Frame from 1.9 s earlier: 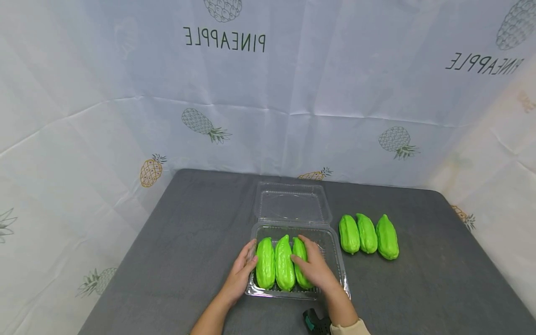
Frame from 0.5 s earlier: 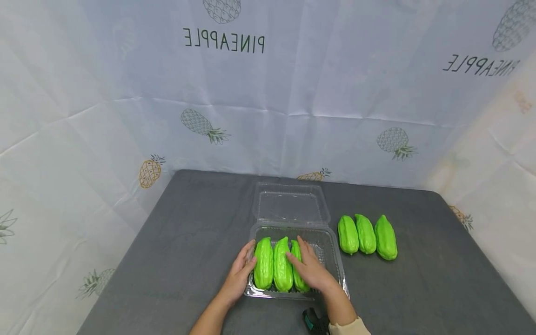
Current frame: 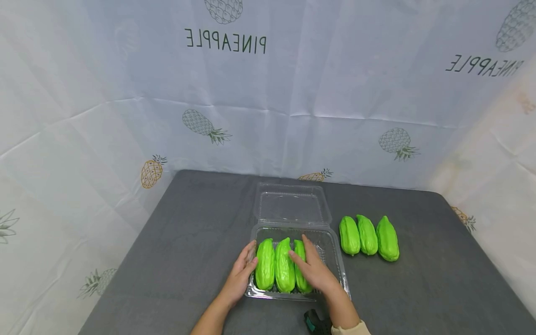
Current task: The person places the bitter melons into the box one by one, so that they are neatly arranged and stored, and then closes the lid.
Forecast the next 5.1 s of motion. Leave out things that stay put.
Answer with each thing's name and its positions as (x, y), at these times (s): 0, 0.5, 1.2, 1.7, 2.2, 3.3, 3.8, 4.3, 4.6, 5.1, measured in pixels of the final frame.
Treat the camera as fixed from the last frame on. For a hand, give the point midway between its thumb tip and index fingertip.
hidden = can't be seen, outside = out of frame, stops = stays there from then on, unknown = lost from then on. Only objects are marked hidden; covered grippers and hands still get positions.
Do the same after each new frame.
right hand: (297, 246) (304, 251) (338, 243) (350, 236) (345, 230) (340, 228) (342, 227) (339, 229) stops

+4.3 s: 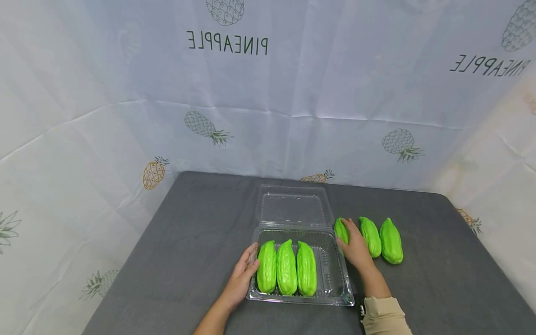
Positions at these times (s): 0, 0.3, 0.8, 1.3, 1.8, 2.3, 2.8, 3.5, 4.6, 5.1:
green bitter melon: (344, 236) (344, 237) (344, 236) (348, 236) (354, 239) (362, 247) (357, 250) (341, 253) (327, 257) (325, 259)
right hand: (342, 231) (340, 231) (340, 231) (347, 229) (354, 230) (362, 239) (359, 237) (343, 242) (324, 252) (319, 255)

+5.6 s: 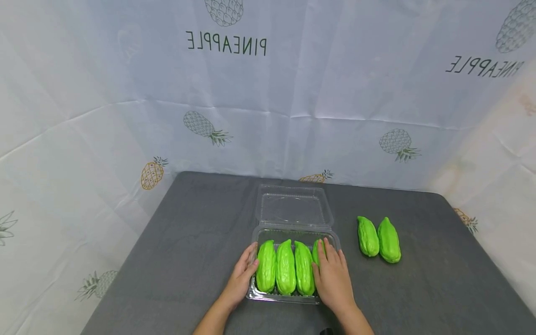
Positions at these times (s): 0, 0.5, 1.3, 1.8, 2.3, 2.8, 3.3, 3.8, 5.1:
right hand: (316, 256) (313, 258) (317, 252) (331, 244) (355, 237) (359, 231) (363, 224) (365, 224) (357, 227)

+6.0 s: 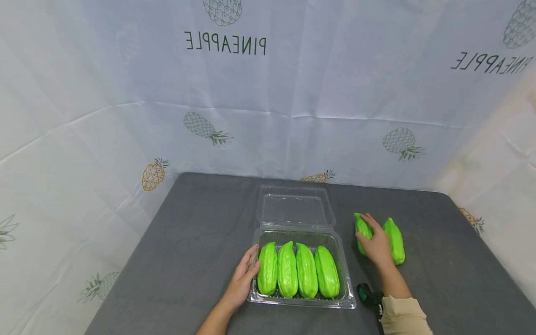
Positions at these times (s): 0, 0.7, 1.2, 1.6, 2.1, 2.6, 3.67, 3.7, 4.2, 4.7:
green bitter melon: (364, 234) (361, 239) (353, 244) (341, 246) (317, 248) (295, 253) (278, 260) stops
right hand: (363, 226) (360, 226) (354, 231) (342, 233) (316, 235) (294, 239) (273, 247) (273, 247) (272, 252) (271, 252)

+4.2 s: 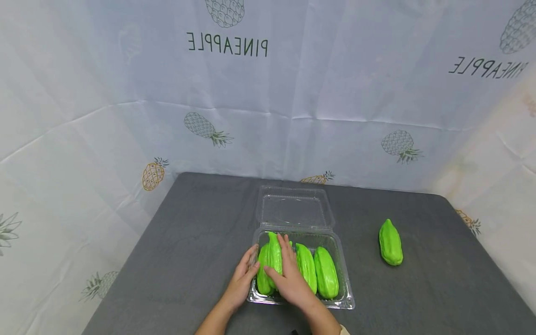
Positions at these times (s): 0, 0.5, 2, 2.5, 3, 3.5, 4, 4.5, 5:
right hand: (271, 252) (271, 251) (347, 228) (366, 223) (385, 221) (387, 226) (383, 232) stops

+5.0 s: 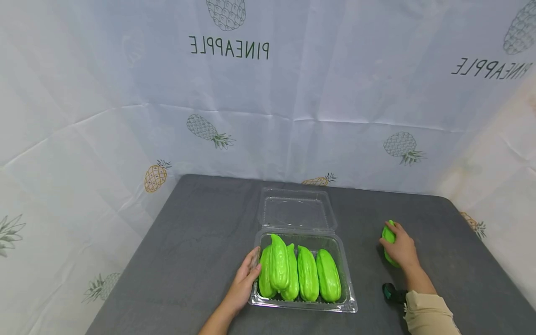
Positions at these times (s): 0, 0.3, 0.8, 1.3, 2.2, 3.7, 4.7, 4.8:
green bitter melon: (392, 244) (391, 242) (383, 239) (374, 242) (357, 249) (328, 258) (321, 263) (321, 263)
right hand: (388, 233) (388, 231) (380, 227) (369, 231) (351, 234) (324, 240) (315, 246) (315, 246)

